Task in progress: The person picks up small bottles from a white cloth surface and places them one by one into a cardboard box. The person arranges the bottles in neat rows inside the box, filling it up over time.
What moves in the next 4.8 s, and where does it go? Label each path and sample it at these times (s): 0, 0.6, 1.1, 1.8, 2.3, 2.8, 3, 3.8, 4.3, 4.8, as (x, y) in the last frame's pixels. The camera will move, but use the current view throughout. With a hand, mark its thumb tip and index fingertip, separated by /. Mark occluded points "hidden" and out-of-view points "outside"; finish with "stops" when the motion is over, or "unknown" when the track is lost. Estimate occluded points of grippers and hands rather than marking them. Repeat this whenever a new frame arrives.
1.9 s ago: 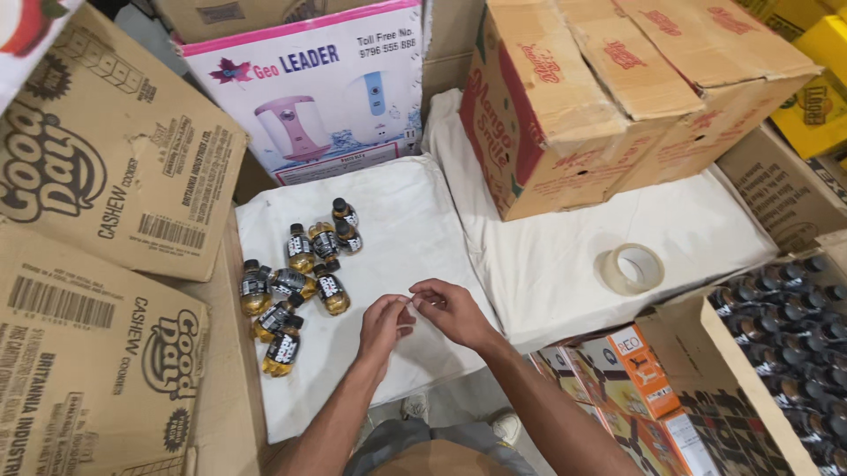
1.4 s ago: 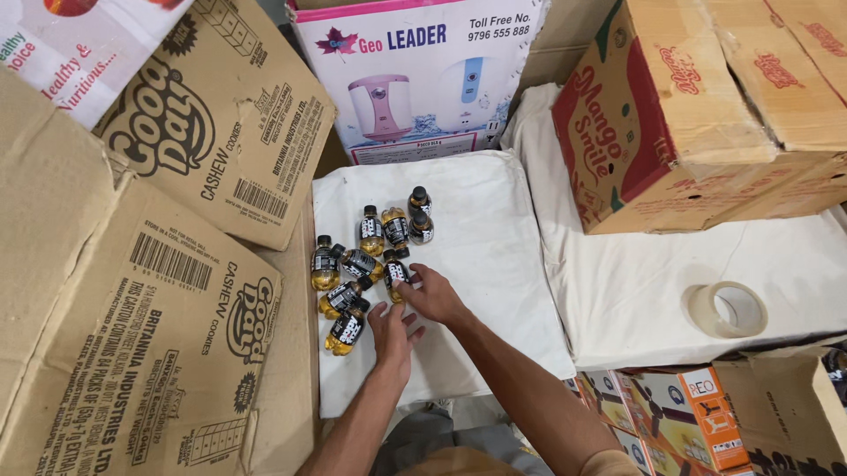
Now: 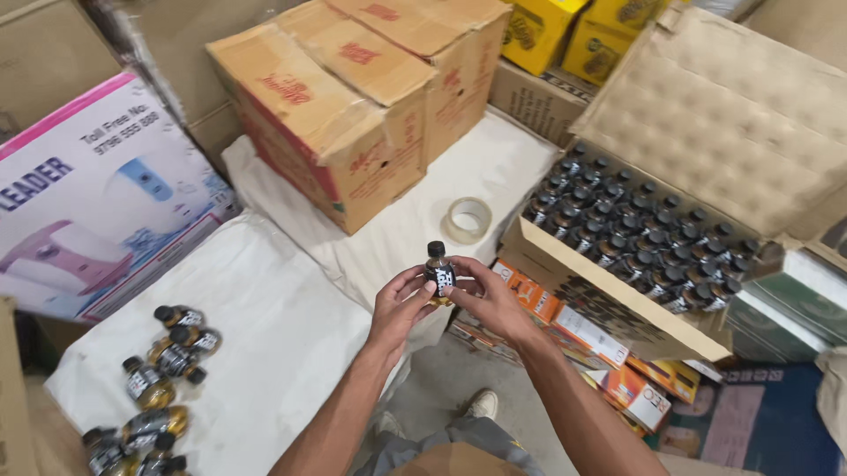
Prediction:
small Appy Fizz bottle: (438, 275) (687, 289) (754, 308) (722, 314) (711, 315) stops
left hand: (435, 283)/(425, 266) (674, 309)/(664, 271) (753, 290)/(742, 286) (754, 275)/(731, 285) (753, 278)/(735, 292) (727, 269)/(724, 269) (684, 251)/(683, 248) (404, 293)/(400, 274) (249, 355)/(236, 341) (180, 364)/(135, 346)
right hand: (443, 293)/(443, 259) (688, 288)/(701, 274) (759, 308)/(767, 298) (722, 313)/(729, 301) (721, 311)/(732, 303) (784, 281)/(762, 273) (729, 265)/(730, 251) (433, 291)/(422, 257) (284, 340)/(271, 313) (189, 345)/(181, 314)

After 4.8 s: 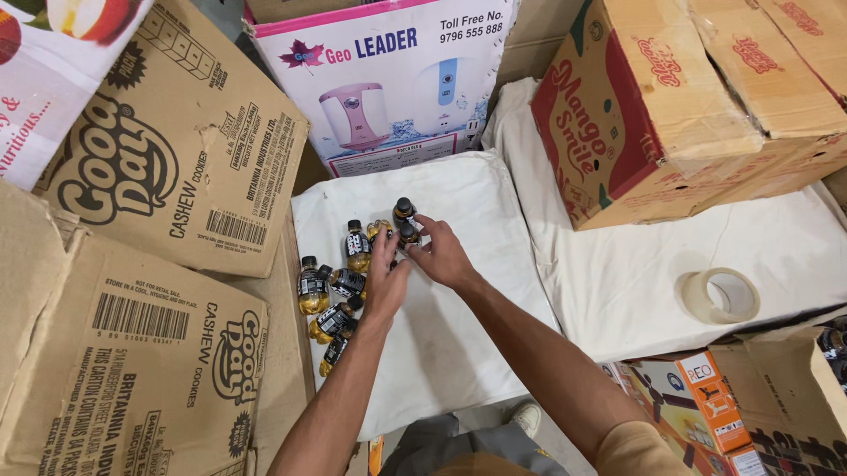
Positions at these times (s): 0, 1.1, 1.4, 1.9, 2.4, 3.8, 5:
small Appy Fizz bottle: (409, 237) (593, 280) (723, 347) outside outside outside (840, 354)
left hand: (410, 266)/(382, 226) (573, 295)/(578, 242) (699, 352)/(724, 299) outside outside outside (749, 349)/(756, 329)
right hand: (412, 250)/(415, 218) (596, 287)/(608, 272) (733, 355)/(751, 342) outside outside outside (842, 385)/(828, 344)

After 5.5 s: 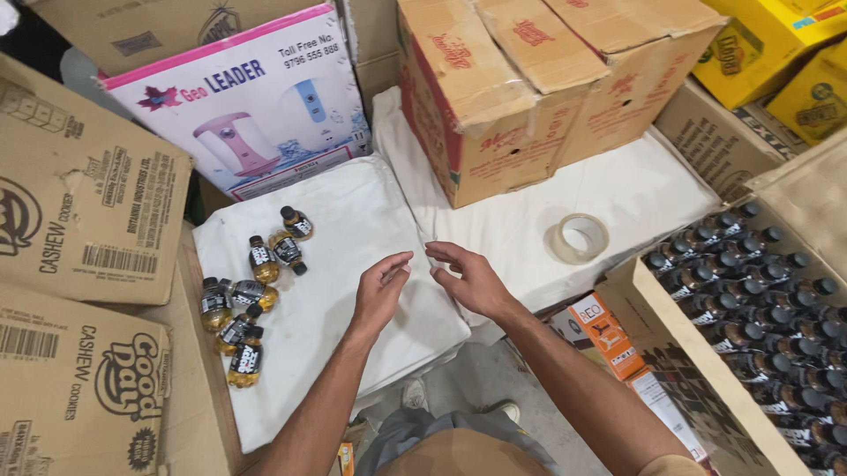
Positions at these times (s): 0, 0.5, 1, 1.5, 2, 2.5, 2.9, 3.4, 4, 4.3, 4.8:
small Appy Fizz bottle: (296, 222) (296, 222) (291, 223) (302, 220) (384, 221) (509, 257) (626, 292) (769, 317) (722, 298) (711, 289) (694, 287)
left hand: (407, 271)/(412, 253) (314, 274)/(308, 252) (283, 240)/(264, 216) (302, 234)/(291, 203) (377, 231)/(375, 199) (508, 264)/(512, 228) (627, 301)/(627, 263) (770, 334)/(779, 289) (712, 311)/(742, 268) (705, 301)/(720, 252) (691, 312)/(691, 252)
right hand: (433, 272)/(427, 246) (325, 259)/(329, 235) (279, 225)/(286, 197) (290, 210)/(291, 195) (371, 210)/(375, 194) (516, 245)/(519, 222) (646, 285)/(648, 260) (784, 313)/(794, 287) (719, 306)/(721, 280) (701, 300)/(704, 277) (689, 296)/(692, 272)

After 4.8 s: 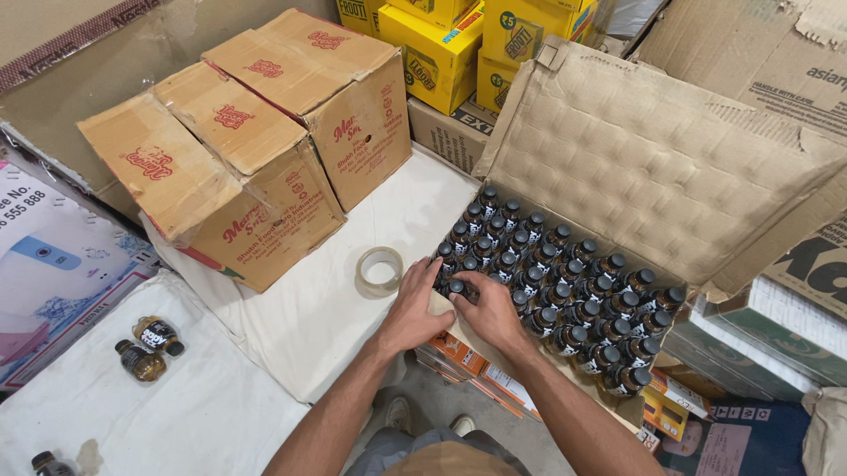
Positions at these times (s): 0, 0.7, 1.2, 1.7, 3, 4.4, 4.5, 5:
small Appy Fizz bottle: (156, 335) (156, 335) (156, 335) (156, 335) (158, 335) (366, 319) (395, 311) (484, 300)
left hand: (454, 316)/(440, 259) (430, 298)/(431, 257) (341, 323)/(333, 289) (223, 370)/(218, 338) (162, 391)/(154, 354) (361, 331)/(371, 327) (384, 323)/(393, 314) (459, 308)/(465, 294)
right hand: (454, 298)/(452, 274) (478, 283)/(468, 259) (406, 290)/(400, 264) (249, 348)/(245, 325) (151, 366)/(151, 347) (362, 319)/(355, 292) (391, 311)/(384, 284) (488, 294)/(478, 269)

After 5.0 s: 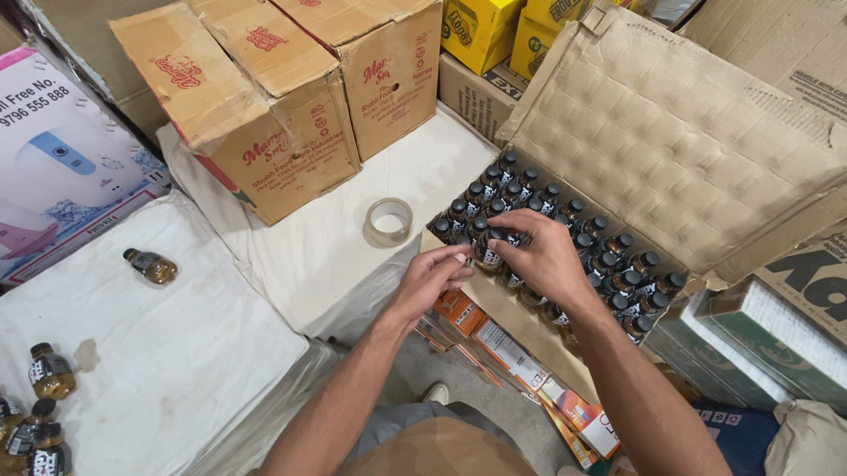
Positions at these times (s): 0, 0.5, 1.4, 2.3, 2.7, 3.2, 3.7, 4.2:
small Appy Fizz bottle: (152, 266) (152, 266) (152, 266) (152, 266) (152, 266) (151, 268) (207, 278) (321, 251)
left hand: (465, 255)/(471, 246) (471, 251)/(474, 240) (460, 255)/(462, 236) (252, 292)/(257, 275) (163, 311)/(163, 296) (127, 275)/(121, 278) (179, 280)/(180, 279) (284, 255)/(288, 237)
right hand: (496, 243)/(489, 219) (488, 261)/(480, 243) (495, 257)/(490, 236) (274, 279)/(265, 261) (179, 296)/(174, 276) (134, 297)/(138, 265) (179, 298)/(189, 269) (300, 270)/(317, 238)

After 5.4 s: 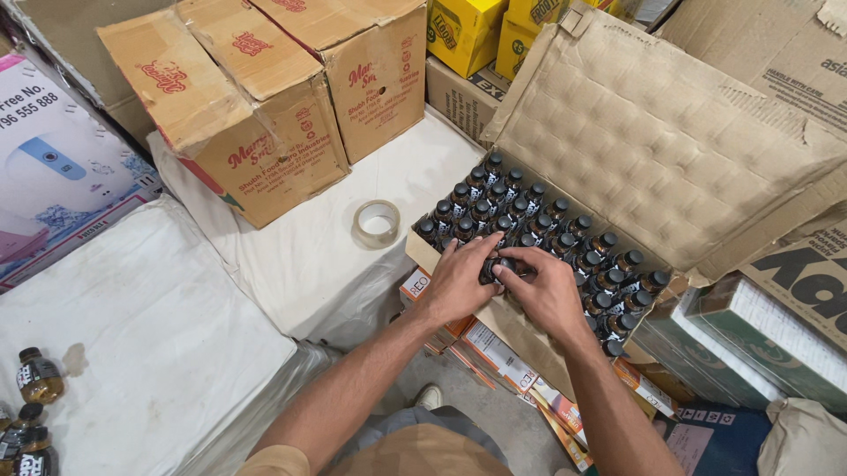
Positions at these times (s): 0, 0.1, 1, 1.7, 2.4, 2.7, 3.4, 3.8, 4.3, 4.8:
small Appy Fizz bottle: (34, 457) (34, 457) (34, 457) (34, 457) (34, 457) (34, 457) (42, 453) (92, 392) (258, 301) (433, 269)
left hand: (501, 288)/(502, 234) (498, 291)/(500, 239) (498, 298)/(494, 251) (405, 266)/(404, 234) (167, 345)/(164, 319) (72, 396)/(68, 376) (32, 469)/outside (84, 407)/(64, 379) (241, 322)/(240, 283) (421, 286)/(429, 242)
right hand: (497, 271)/(499, 250) (494, 273)/(496, 253) (501, 275)/(492, 264) (436, 252)/(430, 236) (192, 329)/(190, 313) (87, 390)/(92, 374) (34, 466)/(47, 440) (70, 406)/(84, 379) (245, 313)/(255, 287) (435, 269)/(447, 245)

